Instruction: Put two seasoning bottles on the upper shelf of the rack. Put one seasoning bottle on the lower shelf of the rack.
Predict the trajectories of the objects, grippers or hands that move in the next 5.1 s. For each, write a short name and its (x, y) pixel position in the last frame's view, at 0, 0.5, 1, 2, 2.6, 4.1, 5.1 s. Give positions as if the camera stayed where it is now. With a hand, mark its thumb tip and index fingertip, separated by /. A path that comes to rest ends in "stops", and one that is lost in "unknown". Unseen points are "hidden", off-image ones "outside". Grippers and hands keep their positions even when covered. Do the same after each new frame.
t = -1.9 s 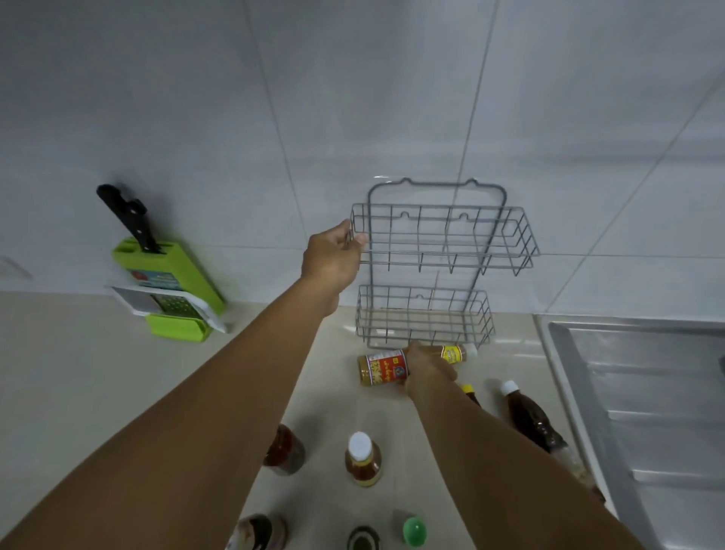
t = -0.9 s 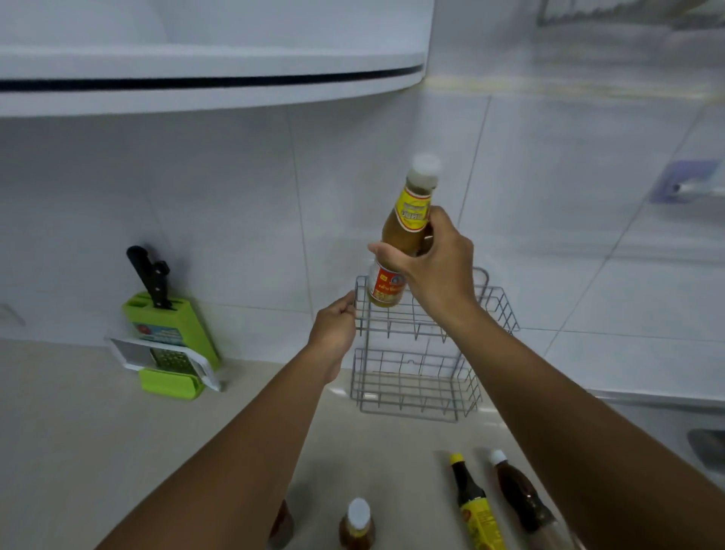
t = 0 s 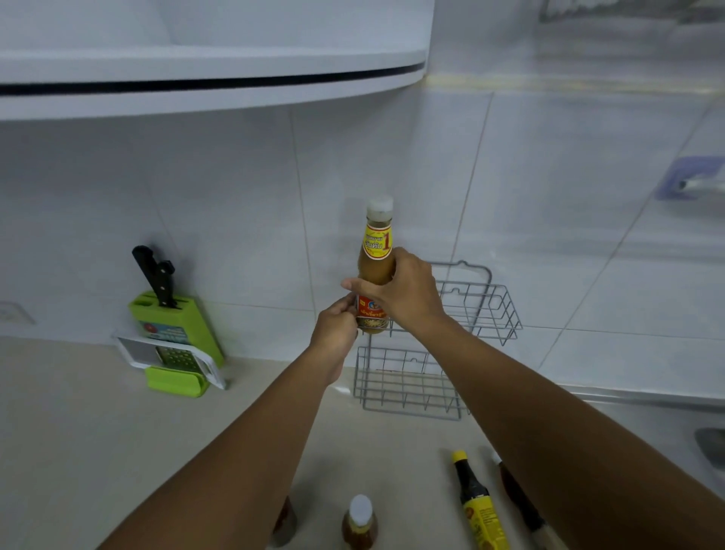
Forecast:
yellow-capped Maggi bottle: (478, 505) (478, 505) (488, 528) (496, 320) (435, 269) (411, 290) (410, 288)
white-capped dark fish sauce bottle: (524, 508) (524, 508) (548, 521) (570, 326) (476, 270) (443, 285) (443, 285)
gold-capped ketchup bottle: (284, 522) (284, 522) (284, 522) (284, 522) (284, 522) (284, 522) (244, 548)
left hand: (351, 306)/(363, 293) (407, 360)/(405, 362) (486, 487)/(467, 483) (528, 305)/(495, 286) (465, 268)/(428, 241) (413, 274)/(400, 264) outside/(262, 492)
right hand: (342, 280)/(377, 263) (430, 307)/(443, 285) (520, 505)/(533, 477) (536, 328)/(545, 304) (466, 282)/(470, 251) (441, 321)/(446, 282) (234, 510)/(245, 458)

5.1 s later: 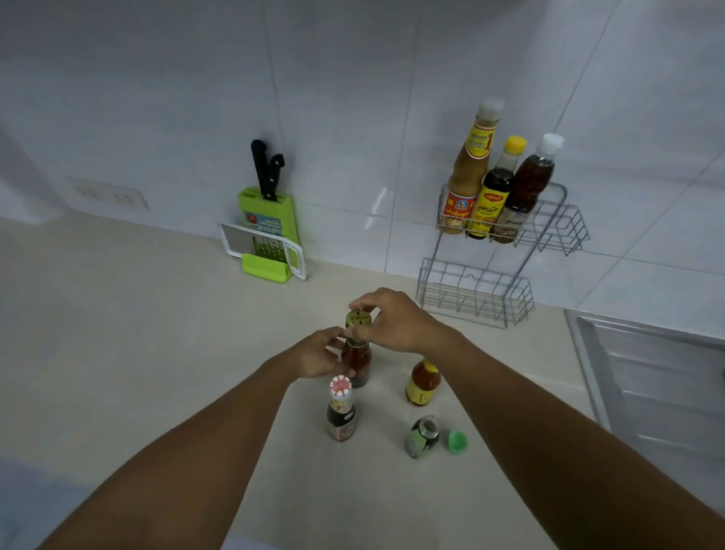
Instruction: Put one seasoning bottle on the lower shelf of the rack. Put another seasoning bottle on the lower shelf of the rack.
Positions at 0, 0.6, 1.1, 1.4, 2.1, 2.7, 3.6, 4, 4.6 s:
gold-capped ketchup bottle: (357, 354) (343, 322) (367, 254) (389, 236) (464, 243) (455, 251) (439, 261) stops
left hand: (349, 378)/(349, 344) (350, 361)/(364, 340) (388, 302)/(386, 284) (392, 288)/(396, 270) (456, 295)/(456, 254) (417, 294)/(418, 291) (409, 288)/(412, 283) (397, 291)/(404, 282) (408, 368)/(416, 337)
right hand: (348, 331)/(350, 305) (388, 306)/(357, 293) (399, 200)/(407, 205) (424, 206)/(421, 223) (456, 256)/(453, 251) (452, 272)/(460, 258) (432, 268)/(444, 253) (443, 278)/(454, 255) (443, 374)/(428, 350)

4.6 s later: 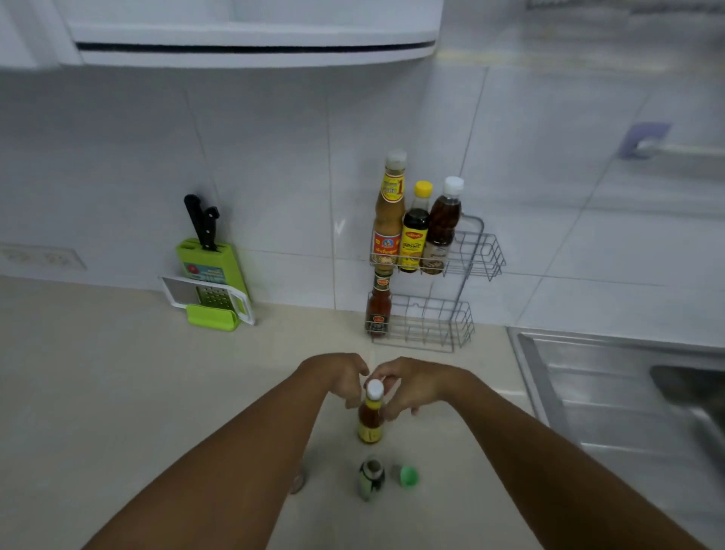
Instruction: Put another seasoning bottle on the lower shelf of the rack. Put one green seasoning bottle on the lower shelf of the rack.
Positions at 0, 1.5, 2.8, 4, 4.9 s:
small white-capped chili sauce bottle: (372, 414) (436, 321) (411, 309) (404, 311) (404, 311)
small green-labelled bottle: (370, 480) (370, 480) (370, 480) (370, 480) (381, 464)
green bottle cap: (408, 476) (408, 476) (408, 476) (408, 476) (414, 446)
left hand: (352, 410)/(362, 375) (437, 346)/(429, 313) (382, 324)/(387, 320) (366, 378)/(381, 362) (392, 479)/(399, 457)
right hand: (384, 412)/(371, 389) (475, 288)/(465, 308) (406, 301)/(416, 295) (428, 358)/(422, 343) (413, 468)/(409, 429)

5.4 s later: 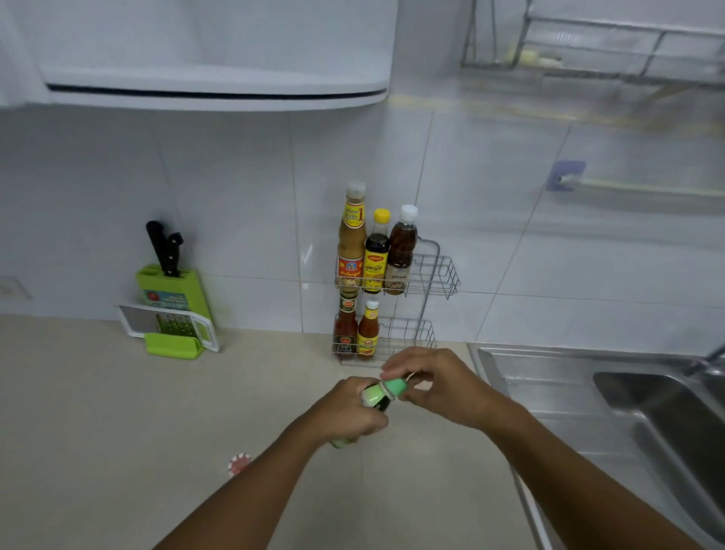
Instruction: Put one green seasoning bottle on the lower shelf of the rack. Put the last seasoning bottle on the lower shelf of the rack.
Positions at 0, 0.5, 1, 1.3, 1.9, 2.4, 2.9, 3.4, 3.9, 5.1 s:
small green-labelled bottle: (365, 409) (375, 402) (397, 377) (396, 368) (407, 321) (392, 331) (387, 337) stops
green bottle cap: (395, 387) (408, 364) (414, 340) (417, 328) (421, 309) (398, 314) (390, 320) stops
dark sauce bottle with red-and-white cap: (240, 466) (240, 466) (240, 466) (240, 466) (240, 466) (240, 466) (240, 466) (240, 466) (240, 466) (350, 413)
left hand: (374, 427)/(382, 414) (387, 418)/(397, 405) (412, 379)/(405, 356) (415, 383)/(405, 370) (353, 347)/(354, 341) (344, 342)/(344, 333) (342, 345)/(339, 331) (318, 347)/(321, 338) (211, 458)/(239, 437) (343, 445)/(332, 412)
right hand: (401, 395)/(383, 373) (404, 326)/(398, 357) (413, 330)/(410, 353) (407, 328)/(406, 342) (407, 319)/(413, 309) (386, 329)/(394, 321) (379, 337)/(388, 328) (398, 348)/(414, 319) (289, 468)/(267, 436) (394, 362)/(392, 387)

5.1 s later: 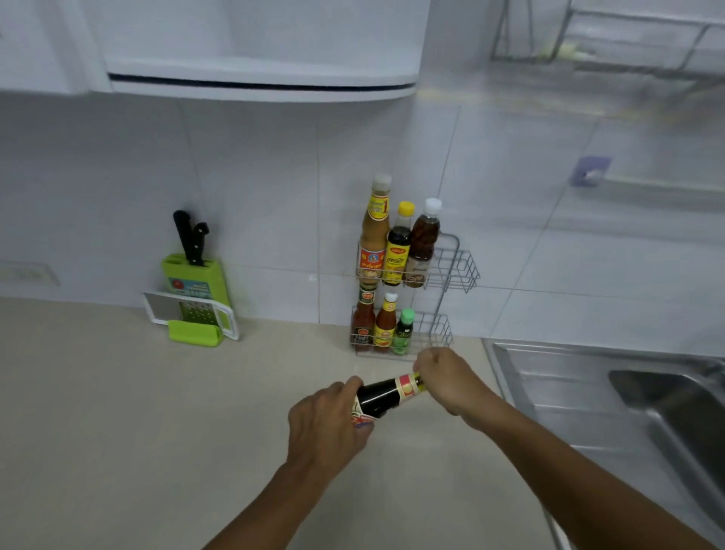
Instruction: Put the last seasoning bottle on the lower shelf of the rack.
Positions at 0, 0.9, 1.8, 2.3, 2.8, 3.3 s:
dark sauce bottle with red-and-white cap: (377, 399) (437, 394) (455, 316) (439, 314) (426, 321) (426, 322)
left hand: (370, 430)/(359, 399) (441, 431)/(448, 396) (395, 346)/(381, 323) (366, 337)/(355, 321) (367, 338)/(363, 321) (368, 341)/(354, 326)
right hand: (421, 352)/(419, 376) (487, 333)/(466, 332) (446, 321)/(452, 311) (430, 322)/(434, 314) (419, 325)/(425, 320) (419, 334)/(424, 322)

